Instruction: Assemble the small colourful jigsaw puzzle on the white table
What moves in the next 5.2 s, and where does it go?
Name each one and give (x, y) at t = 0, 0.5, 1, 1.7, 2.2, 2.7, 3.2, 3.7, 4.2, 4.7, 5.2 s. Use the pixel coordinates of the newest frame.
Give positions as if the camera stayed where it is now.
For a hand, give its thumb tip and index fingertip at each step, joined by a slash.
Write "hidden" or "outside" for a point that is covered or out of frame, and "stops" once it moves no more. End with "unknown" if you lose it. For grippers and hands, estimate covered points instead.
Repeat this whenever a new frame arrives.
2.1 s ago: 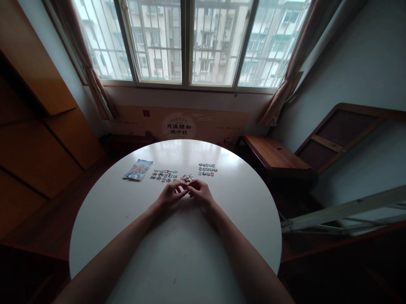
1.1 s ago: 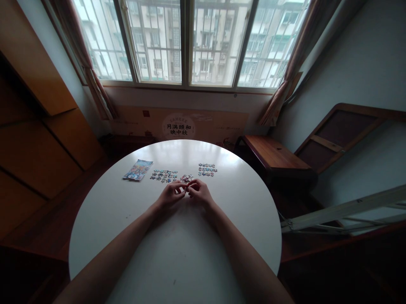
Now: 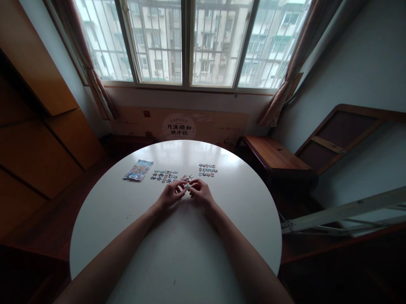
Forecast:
left hand: (186, 190)/(188, 185) (186, 189)/(187, 188) stops

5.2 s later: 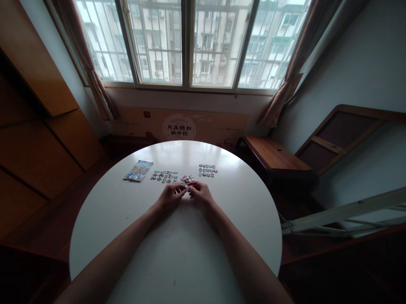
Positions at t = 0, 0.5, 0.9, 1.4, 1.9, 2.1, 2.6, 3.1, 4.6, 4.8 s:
small blue-green jigsaw piece: (186, 187) (186, 188) (186, 188) (186, 188) (186, 188) (186, 188) (183, 185) (156, 181) stops
left hand: (187, 190)/(187, 191) (187, 191)/(187, 191) (187, 191)/(187, 192) (187, 191)/(187, 192) (187, 191)/(188, 191) (187, 190)/(188, 191) (184, 188)/(184, 189) (156, 183)/(155, 184) stops

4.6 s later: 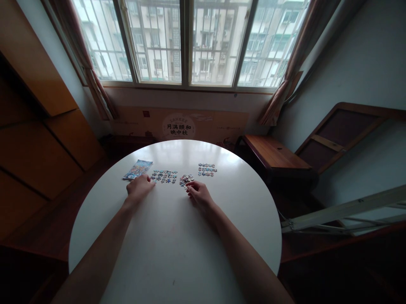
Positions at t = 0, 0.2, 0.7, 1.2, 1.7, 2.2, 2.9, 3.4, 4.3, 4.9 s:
small blue-green jigsaw piece: (186, 187) (186, 187) (186, 188) (186, 187) (186, 187) (186, 187) (185, 187) (190, 183) (198, 185) (198, 185)
left hand: (154, 183)/(150, 182) (154, 184)/(153, 181) (154, 185)/(152, 185) (152, 184)/(149, 183) (152, 182)/(148, 182) (155, 181)/(151, 179) (161, 181)/(160, 179) (172, 184)/(171, 183) (183, 192)/(180, 196) (183, 190)/(184, 187)
right hand: (187, 188)/(186, 187) (187, 188)/(185, 187) (187, 188)/(185, 187) (187, 188)/(185, 188) (186, 188)/(185, 188) (187, 188)/(185, 187) (186, 188)/(185, 188) (192, 183)/(189, 182) (200, 181)/(198, 180) (200, 182)/(197, 181)

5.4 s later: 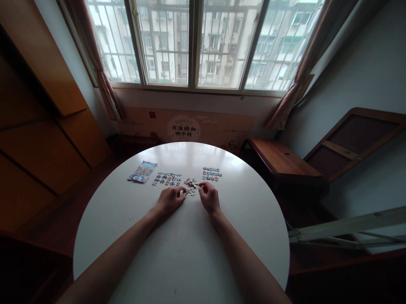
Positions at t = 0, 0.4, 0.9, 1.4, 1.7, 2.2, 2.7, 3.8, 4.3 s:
right hand: (202, 188)/(199, 187) (195, 192)/(191, 189) (192, 191)/(190, 193) (193, 192)/(190, 192) (191, 191)/(189, 189) (190, 193)/(189, 194) stops

